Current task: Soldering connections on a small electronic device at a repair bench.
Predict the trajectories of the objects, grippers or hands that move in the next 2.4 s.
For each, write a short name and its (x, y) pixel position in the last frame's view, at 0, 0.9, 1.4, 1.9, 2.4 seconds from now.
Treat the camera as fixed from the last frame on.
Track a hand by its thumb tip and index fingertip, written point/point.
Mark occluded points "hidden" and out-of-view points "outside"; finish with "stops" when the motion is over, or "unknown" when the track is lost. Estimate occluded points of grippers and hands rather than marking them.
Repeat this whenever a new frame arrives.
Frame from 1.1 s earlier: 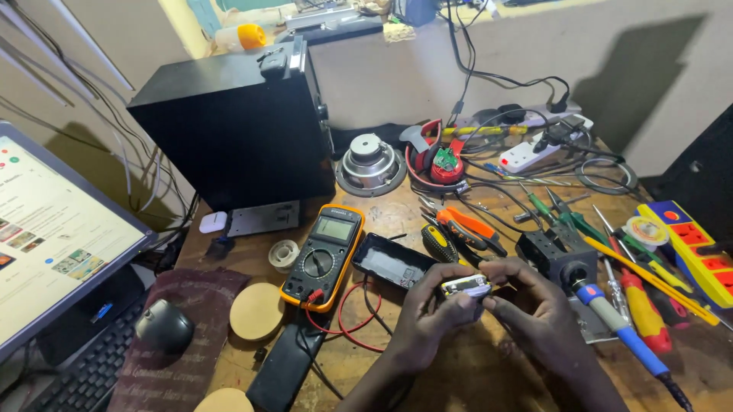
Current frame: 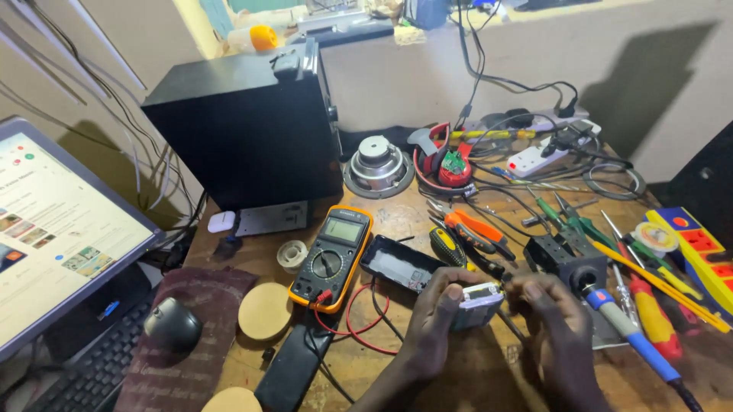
blue-handled soldering iron: (621, 324) (636, 326) (652, 342) (605, 318) (548, 240)
left hand: (456, 287)/(477, 283) (431, 262)/(436, 254) (418, 235)/(415, 226) (310, 251)/(314, 218) (297, 269)/(289, 249)
right hand: (530, 290)/(515, 295) (649, 329)/(626, 319) (655, 336)/(669, 352) (600, 315)/(603, 309) (540, 232)/(550, 223)

